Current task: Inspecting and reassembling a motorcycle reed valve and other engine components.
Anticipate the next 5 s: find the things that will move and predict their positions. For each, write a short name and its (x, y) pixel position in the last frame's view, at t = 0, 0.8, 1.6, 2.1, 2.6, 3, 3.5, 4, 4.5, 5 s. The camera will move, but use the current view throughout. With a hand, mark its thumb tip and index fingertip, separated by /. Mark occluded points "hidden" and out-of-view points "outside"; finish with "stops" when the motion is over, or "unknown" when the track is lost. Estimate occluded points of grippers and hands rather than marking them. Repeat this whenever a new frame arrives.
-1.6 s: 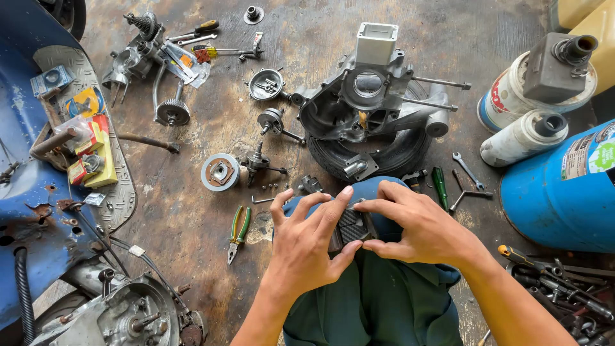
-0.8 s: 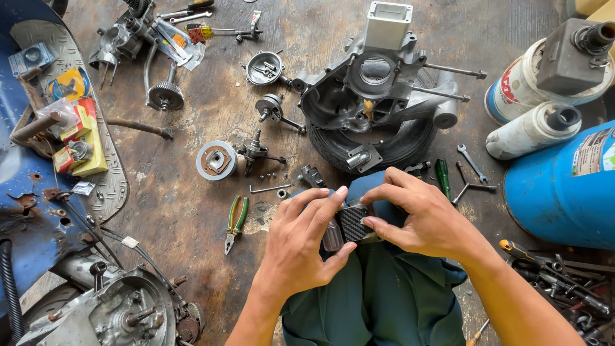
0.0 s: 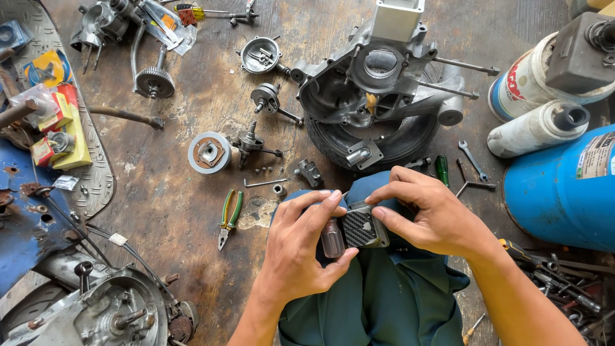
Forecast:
carbon fiber reed petal: (359, 229) (360, 228) (361, 228) (362, 229) (359, 228) (360, 228) (359, 228) (360, 230) (359, 223) (363, 257)
clear-handled screwdriver: (332, 237) (333, 236) (334, 242) (333, 242) (333, 242) (330, 238) (317, 228) (314, 223) (314, 222) (297, 262)
left hand: (350, 248)/(338, 192) (351, 248)/(339, 192) (353, 250)/(356, 223) (353, 250)/(354, 227) (353, 250)/(352, 211) (351, 252)/(346, 207) (332, 231)/(333, 211) (336, 218)/(333, 207) (341, 220)/(336, 208) (351, 285)/(337, 227)
right hand: (380, 214)/(372, 207) (372, 217)/(371, 210) (378, 206)/(371, 208) (383, 215)/(370, 209) (377, 229)/(370, 207) (387, 216)/(372, 205) (383, 223)/(369, 206) (373, 220)/(364, 206) (372, 211)/(372, 209) (386, 262)/(385, 278)

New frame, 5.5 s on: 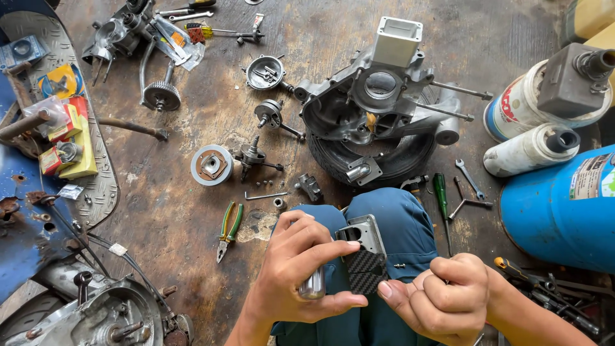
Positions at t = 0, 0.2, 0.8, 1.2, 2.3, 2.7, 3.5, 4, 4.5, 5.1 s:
carbon fiber reed petal: (365, 270) (364, 268) (363, 262) (363, 260) (361, 250) (360, 248) (350, 252) (347, 249) (343, 244) (346, 238)
clear-handled screwdriver: (310, 282) (311, 280) (312, 276) (312, 273) (316, 268) (313, 270) (324, 298) (324, 293) (318, 286) (313, 276)
brass reed stopper plate: hidden hidden hidden (429, 247) (433, 243) (436, 240) (415, 235) (402, 232) (451, 211) (449, 223)
left hand: (367, 298)/(357, 250) (367, 295)/(354, 247) (365, 291)/(354, 244) (365, 287)/(352, 242) (365, 273)/(353, 231) (364, 270)/(348, 231) (367, 260)/(322, 259) (368, 256)/(324, 258) (364, 252)/(316, 250) (357, 258)/(331, 227)
right hand: (391, 274)/(383, 289) (388, 273)/(382, 286) (428, 262)/(450, 243) (416, 273)/(427, 220) (418, 265)/(417, 224) (421, 260)/(421, 222) (381, 249)/(378, 251) (375, 242)/(374, 246) (425, 209)/(412, 213) (428, 226)/(408, 213)

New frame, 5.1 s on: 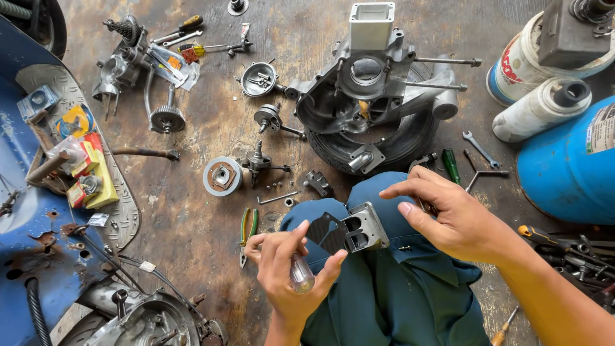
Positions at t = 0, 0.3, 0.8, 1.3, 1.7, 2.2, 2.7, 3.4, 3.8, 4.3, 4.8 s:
metal reed valve block: (364, 229) (364, 229) (364, 229) (364, 229) (360, 236) (362, 239) (365, 238) (365, 239) (370, 240) (383, 235) (381, 234)
carbon fiber reed petal: (328, 234) (350, 238) (350, 241) (347, 240) (347, 240) (349, 242) (346, 241) (345, 241) (346, 242) (359, 240) (356, 239)
clear-handled screwdriver: (300, 273) (311, 270) (315, 262) (316, 261) (316, 260) (308, 260) (310, 261) (310, 263) (311, 264) (275, 262) (289, 261)
brass reed stopper plate: (426, 205) (423, 213) (422, 234) (403, 235) (401, 236) (402, 238) (401, 237) (401, 237) (401, 231) (408, 221) (404, 220)
left hand: (342, 251)/(310, 226) (354, 256)/(336, 222) (354, 260)/(336, 225) (349, 260)/(333, 225) (348, 259)/(331, 224) (345, 263)/(326, 219) (346, 260)/(327, 227) (344, 256)/(327, 227) (343, 257)/(326, 228) (309, 254)/(295, 225) (306, 242)/(305, 228)
right hand: (406, 211)/(386, 202) (403, 219)/(382, 208) (401, 246)/(375, 225) (397, 261)/(368, 240) (398, 263)/(367, 238) (398, 262)/(367, 239) (398, 261)/(366, 239) (398, 260)/(364, 239) (401, 253)/(359, 236) (412, 245)/(366, 233) (407, 241)/(361, 233)

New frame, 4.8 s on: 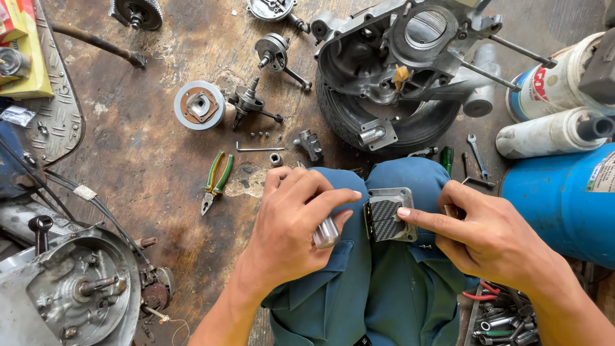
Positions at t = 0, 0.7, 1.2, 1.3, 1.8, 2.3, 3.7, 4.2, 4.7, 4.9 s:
metal reed valve block: (390, 214) (391, 214) (395, 215) (397, 214) (402, 218) (408, 221) (405, 221) stops
carbon fiber reed petal: (386, 219) (384, 219) (387, 219) (392, 218) (393, 222) (400, 223) (396, 224) stops
clear-handled screwdriver: (324, 232) (355, 242) (356, 242) (356, 242) (354, 242) (340, 242) (358, 250) stops
brass reed stopper plate: (453, 211) (447, 215) (446, 215) (454, 213) hidden hidden hidden (448, 226) stops
left hand: (348, 213)/(356, 197) (391, 246)/(376, 187) (387, 239)/(382, 201) (388, 240)/(383, 201) (384, 246)/(384, 201) (391, 261)/(375, 180) (390, 247)/(389, 207) (388, 248)/(390, 216) stops
right hand: (442, 233)/(400, 214) (437, 242)/(401, 215) (435, 239)/(402, 215) (441, 237)/(407, 216) (420, 219)/(409, 196) (428, 226)/(430, 223) (445, 232)/(429, 228) (430, 243)/(408, 224) stops

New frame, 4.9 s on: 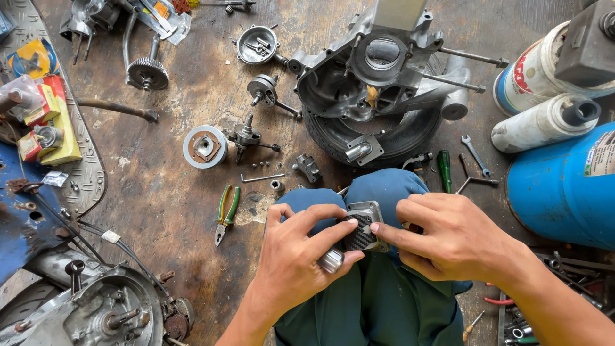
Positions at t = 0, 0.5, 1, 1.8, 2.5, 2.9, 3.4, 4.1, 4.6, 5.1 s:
brass reed stopper plate: (414, 228) (414, 228) (413, 227) (412, 227) (411, 227) (410, 229) (411, 227) (413, 224) (417, 217) (417, 209)
left hand: (358, 251)/(354, 225) (358, 251)/(355, 222) (358, 250)/(355, 221) (359, 249)/(355, 221) (359, 249)/(355, 221) (358, 249)/(356, 222) (357, 252)/(351, 220) (355, 255)/(344, 199) (358, 249)/(345, 210) (364, 245)/(354, 222)

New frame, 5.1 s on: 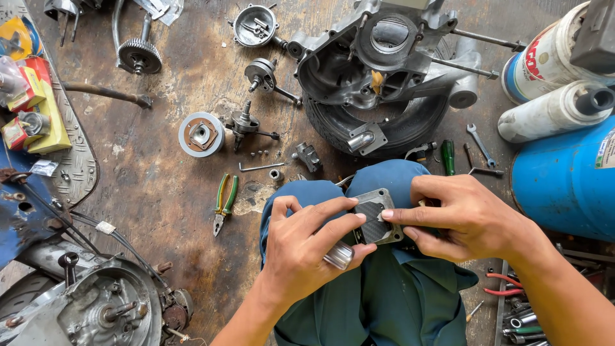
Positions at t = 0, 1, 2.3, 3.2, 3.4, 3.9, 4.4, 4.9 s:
carbon fiber reed petal: (373, 222) (370, 224) (379, 225) (372, 221) (373, 219) (377, 221) (379, 227) (405, 220)
clear-handled screwdriver: (337, 255) (331, 264) (349, 260) (349, 270) (350, 270) (354, 271) (351, 264) (345, 261)
brass reed stopper plate: (426, 203) (429, 226) (430, 203) (423, 202) (423, 202) hidden hidden hidden
left hand: (370, 240)/(360, 217) (363, 242)/(366, 233) (383, 244)/(364, 210) (375, 245)/(370, 231) (377, 245)/(368, 234) (383, 245)/(378, 232) (385, 248)/(375, 216) (387, 263)/(356, 217)
right hand: (417, 231)/(386, 220) (408, 241)/(391, 223) (410, 233)/(390, 220) (407, 233)/(387, 221) (406, 231)/(386, 221) (405, 237)/(390, 222) (396, 242)/(389, 231) (420, 224)/(421, 216)

